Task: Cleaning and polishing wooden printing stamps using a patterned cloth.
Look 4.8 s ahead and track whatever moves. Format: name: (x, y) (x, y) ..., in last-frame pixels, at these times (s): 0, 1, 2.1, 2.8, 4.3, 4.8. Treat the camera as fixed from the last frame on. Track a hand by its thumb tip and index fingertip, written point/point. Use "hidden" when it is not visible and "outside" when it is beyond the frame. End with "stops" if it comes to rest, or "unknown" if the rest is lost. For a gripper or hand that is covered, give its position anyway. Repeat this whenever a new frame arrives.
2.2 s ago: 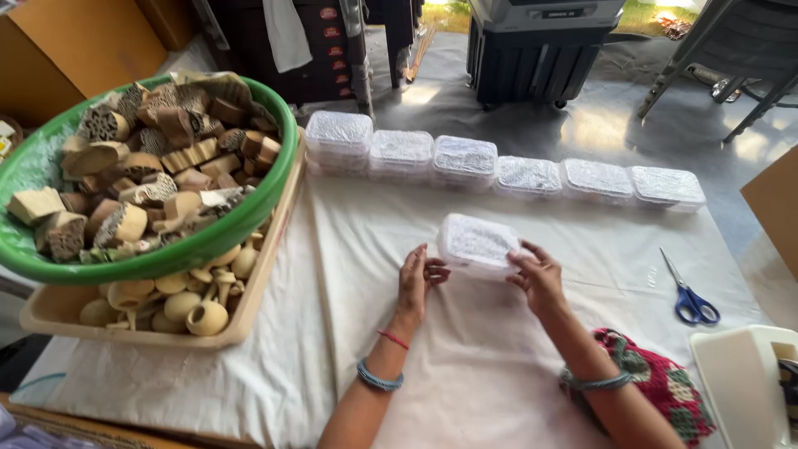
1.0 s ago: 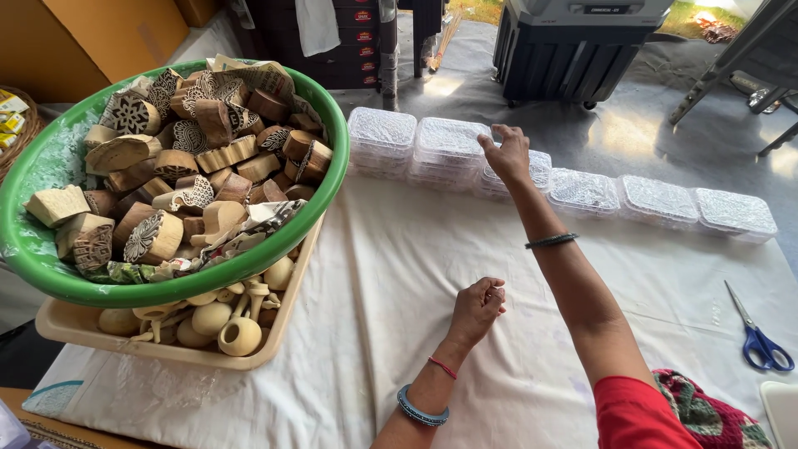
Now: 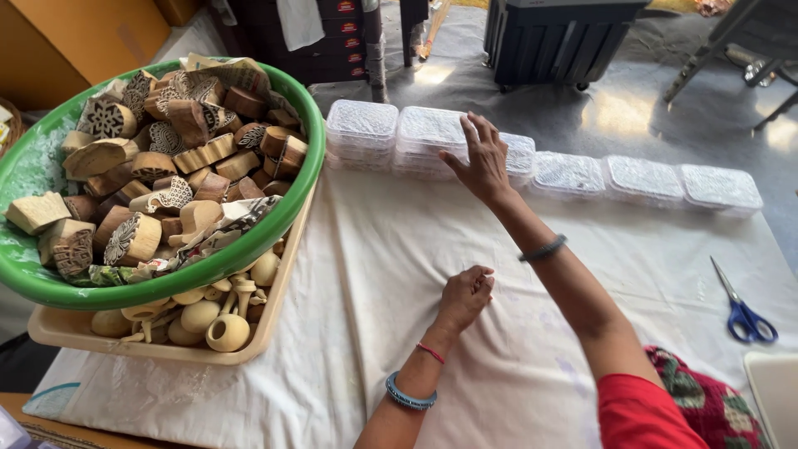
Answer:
red and green patterned cloth: (698, 402) (653, 371) (639, 321) (638, 321) (637, 324) (635, 328)
left hand: (492, 278)/(493, 273) (486, 292)/(488, 285) (319, 234)/(306, 202) (171, 212)/(134, 185) (171, 132)/(162, 124) (223, 150)/(223, 134)
right hand: (438, 160)/(464, 117) (673, 375)/(673, 342) (605, 318)/(618, 280) (605, 319)/(617, 283) (606, 322)/(618, 286) (607, 327)/(617, 289)

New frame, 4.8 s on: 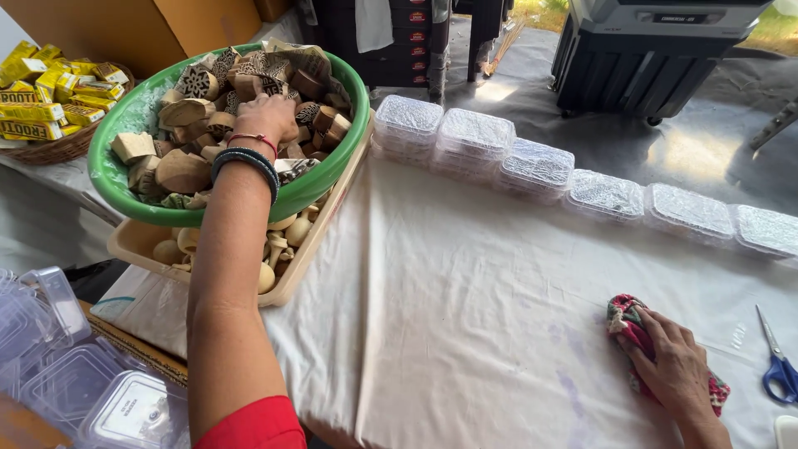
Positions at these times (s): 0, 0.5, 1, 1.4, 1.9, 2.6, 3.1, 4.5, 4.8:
red and green patterned cloth: (651, 348) (650, 345) (647, 343) (657, 334) (655, 335) (595, 320) (592, 331) (585, 318) (582, 326)
carved wooden printing stamp: (274, 91) (272, 99) (261, 69) (509, 243) (561, 305) (545, 301) (540, 279) (545, 304) (550, 300)
left hand: (286, 123)/(289, 111) (274, 134)/(270, 111) (277, 86)/(242, 31) (521, 258)/(507, 231) (565, 322)/(560, 282) (565, 320)/(547, 253) (539, 276)/(535, 261) (538, 280)/(559, 289) (540, 282)/(563, 285)
right hand: (623, 343)/(640, 307) (623, 344)/(640, 307) (606, 346)/(640, 300) (631, 326)/(635, 308) (635, 320)/(643, 304) (567, 327)/(565, 307) (569, 325)/(573, 309) (565, 325)/(558, 307) (557, 330)/(558, 314)

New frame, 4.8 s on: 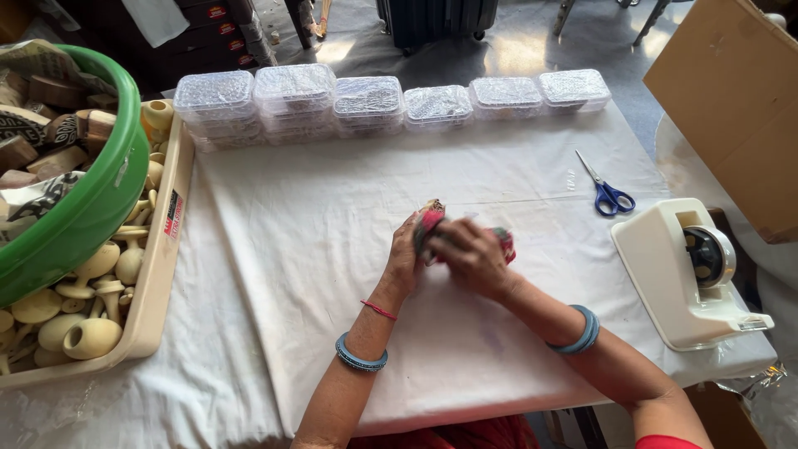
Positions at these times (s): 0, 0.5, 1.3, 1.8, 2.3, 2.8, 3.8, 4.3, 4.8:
red and green patterned cloth: (458, 234) (457, 239) (472, 219) (472, 218) (474, 219) (474, 222) (469, 243) stops
left hand: (414, 212)/(436, 207) (411, 211)/(435, 206) (417, 215)/(437, 223) (419, 216)/(439, 219) (421, 217)/(440, 215) (419, 215)/(439, 215) (405, 209)/(435, 223) (422, 215)/(449, 225) (429, 218)/(451, 242)
right hand: (441, 247)/(435, 233) (437, 250)/(429, 240) (457, 226)/(446, 213) (460, 225)/(449, 213) (460, 224)/(454, 207) (461, 225)/(452, 211) (442, 238)/(442, 224) (461, 235)/(456, 214) (464, 227)/(461, 209)

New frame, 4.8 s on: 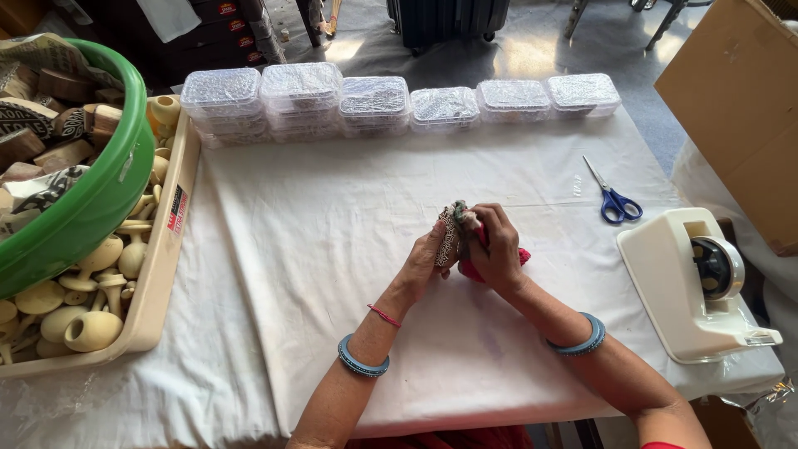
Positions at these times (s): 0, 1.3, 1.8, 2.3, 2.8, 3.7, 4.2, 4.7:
red and green patterned cloth: (480, 244) (479, 253) (472, 251) (469, 257) (479, 255) (470, 267) (471, 257) (466, 256)
carved wooden printing stamp: (448, 238) (423, 235) (434, 250) (425, 236) (449, 258) (430, 235) (440, 250) (424, 230)
left hand: (437, 221)/(459, 245) (406, 211)/(431, 217) (419, 218)/(447, 234) (410, 218)/(437, 232) (441, 224)/(465, 239) (414, 219)/(440, 227) (430, 224)/(454, 241) (414, 221)/(419, 208)
right hand: (472, 231)/(469, 212) (451, 250)/(450, 225) (454, 247)/(449, 229) (420, 285)/(418, 266) (460, 226)/(464, 217) (428, 275)/(428, 264) (458, 231)/(462, 219) (434, 260)/(437, 229)

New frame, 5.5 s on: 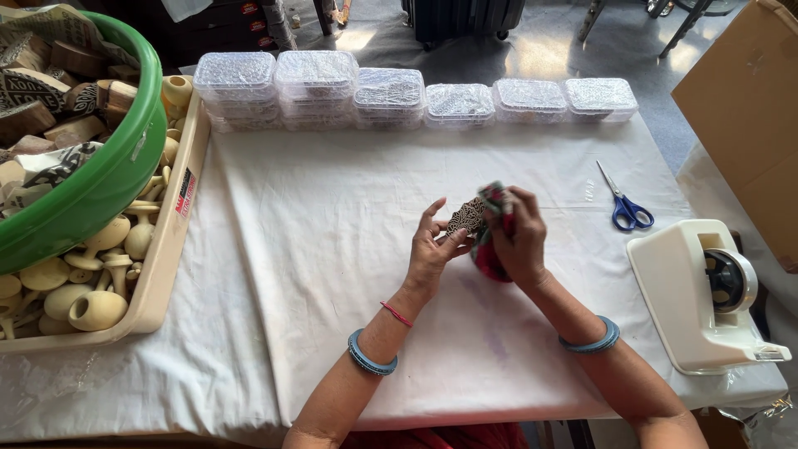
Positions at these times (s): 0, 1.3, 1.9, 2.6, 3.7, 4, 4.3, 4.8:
red and green patterned cloth: (496, 233) (482, 255) (482, 249) (481, 258) (481, 256) (480, 257) (480, 259) (486, 262)
carved wooden printing stamp: (466, 218) (452, 234) (459, 238) (455, 222) (448, 222) (450, 220) (443, 219) (448, 240)
left hand: (465, 231)/(446, 199) (465, 242)/(458, 209) (453, 223)/(466, 221) (436, 217)/(455, 222) (428, 219)/(446, 223) (427, 220)/(448, 222) (423, 219)/(440, 219) (442, 217)/(459, 225)
right hand: (491, 209)/(499, 191) (473, 227)/(469, 216) (469, 222)/(476, 207) (455, 251)/(442, 228) (451, 249)/(448, 223) (444, 258)/(440, 232) (438, 265)/(431, 248) (456, 240)/(453, 218)

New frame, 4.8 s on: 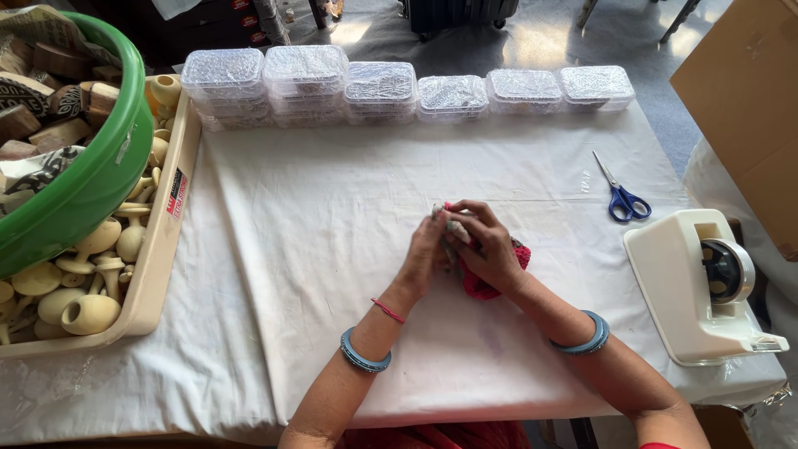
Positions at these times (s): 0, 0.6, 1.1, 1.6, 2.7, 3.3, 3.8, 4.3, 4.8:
carved wooden printing stamp: (444, 234) (426, 229) (433, 228) (432, 223) (433, 221) (434, 228) (438, 224) (432, 243) (438, 250)
left hand: (438, 212)/(455, 219) (403, 209)/(440, 206) (412, 211)/(439, 217) (429, 218)/(431, 193) (415, 213)/(435, 199) (405, 210)/(433, 197) (408, 209)/(440, 198) (403, 210)/(444, 207) (410, 209)/(451, 212)
right hand: (452, 234)/(449, 212) (442, 263)/(438, 256) (445, 260)/(440, 253) (441, 256)/(445, 210) (436, 269)/(425, 259) (453, 243)/(453, 224) (438, 263)/(431, 249) (439, 265)/(432, 243) (455, 242)/(448, 229)

